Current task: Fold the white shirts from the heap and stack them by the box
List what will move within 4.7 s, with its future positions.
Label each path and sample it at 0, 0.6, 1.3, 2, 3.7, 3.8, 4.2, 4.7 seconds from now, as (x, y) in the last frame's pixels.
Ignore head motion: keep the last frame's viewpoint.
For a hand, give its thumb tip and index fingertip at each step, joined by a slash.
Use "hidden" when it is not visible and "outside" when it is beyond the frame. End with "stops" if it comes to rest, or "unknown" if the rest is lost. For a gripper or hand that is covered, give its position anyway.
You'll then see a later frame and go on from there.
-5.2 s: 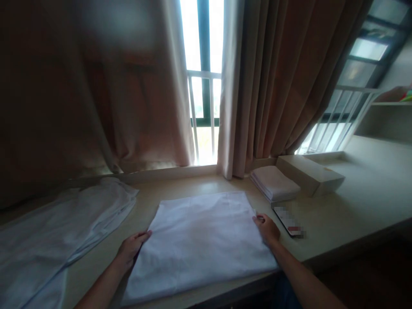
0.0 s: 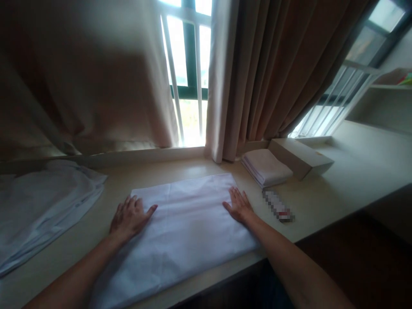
left hand: (156, 209)/(144, 201) (151, 207)/(142, 197) (147, 261)/(144, 236) (145, 262)/(138, 236) (125, 206)/(123, 208) unknown
right hand: (224, 203)/(230, 190) (224, 204)/(230, 190) (223, 203)/(228, 190) (115, 234)/(114, 225) (246, 222)/(247, 211) (246, 222)/(247, 211) (238, 217)/(242, 206) (220, 198)/(227, 188)

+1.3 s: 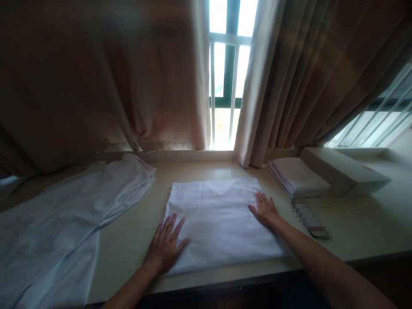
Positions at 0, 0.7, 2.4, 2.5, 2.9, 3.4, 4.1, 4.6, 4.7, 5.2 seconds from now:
left hand: (187, 239)/(185, 219) (186, 240)/(182, 217) (171, 192)/(170, 194) unknown
right hand: (250, 205)/(255, 193) (166, 212)/(165, 206) (274, 226)/(275, 217) (274, 226)/(275, 217) (266, 220)/(270, 210) (247, 199)/(255, 191) (247, 200)/(256, 192) (239, 200)/(244, 190) (222, 201)/(224, 191) (165, 197)/(168, 192)

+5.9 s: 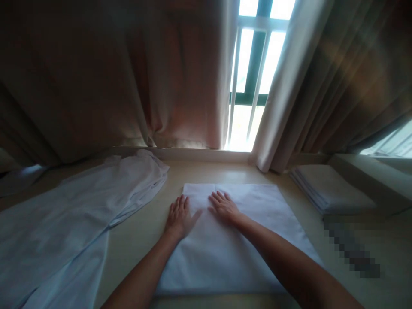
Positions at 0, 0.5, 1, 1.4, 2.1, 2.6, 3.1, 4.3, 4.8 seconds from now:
white shirt: (235, 236) (233, 235) (232, 234) (233, 234) (232, 233) (239, 240) (240, 254) outside (257, 276)
right hand: (208, 208)/(208, 197) (261, 194)/(263, 185) (261, 194)/(262, 186) (261, 193)/(264, 184) (264, 256)/(264, 232) (310, 272)/(311, 247) outside/(314, 282) outside (379, 207)/(369, 208)

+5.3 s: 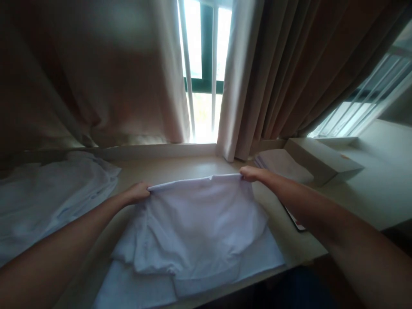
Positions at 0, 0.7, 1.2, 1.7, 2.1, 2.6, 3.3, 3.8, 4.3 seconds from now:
left hand: (147, 197)/(151, 198) (114, 258)/(112, 251) (113, 275)/(110, 264) (124, 268)/(115, 258) (189, 299)/(194, 280) (190, 278)/(192, 279) (189, 280)/(191, 277) (126, 242)/(118, 238) (130, 242)/(124, 244)
right hand: (241, 180)/(242, 179) (270, 236)/(269, 226) (277, 250)/(274, 238) (254, 261)/(250, 253) (225, 276)/(223, 276) (223, 266)/(221, 265) (238, 259)/(238, 259) (233, 253)/(231, 254) (233, 253)/(232, 255)

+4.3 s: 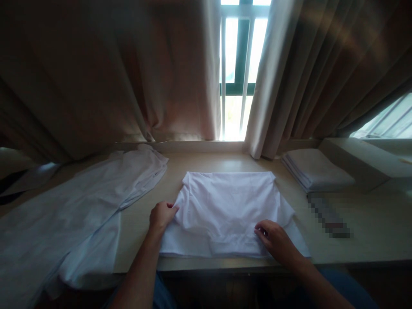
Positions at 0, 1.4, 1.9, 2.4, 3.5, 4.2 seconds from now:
left hand: (179, 208)/(174, 209) (183, 203)/(187, 200) (189, 200)/(195, 198) (179, 196)/(170, 195) (197, 193)/(188, 184) (254, 251)/(259, 228)
right hand: (258, 230)/(257, 232) (258, 228)/(257, 230) (258, 228)/(257, 229) (258, 228)/(257, 230) (263, 222)/(259, 216) (286, 208)/(293, 206)

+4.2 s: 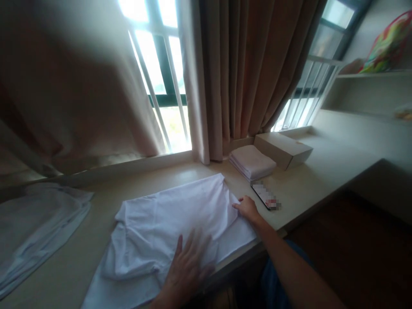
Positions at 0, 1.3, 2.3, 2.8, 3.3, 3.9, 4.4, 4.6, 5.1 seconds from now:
right hand: (234, 205)/(239, 201) (227, 202)/(226, 202) (229, 198)/(227, 200) (231, 196)/(233, 197) (217, 181)/(221, 180) (214, 177)/(216, 177) (210, 200)/(215, 188) (209, 198)/(214, 186) (215, 226)/(219, 205)

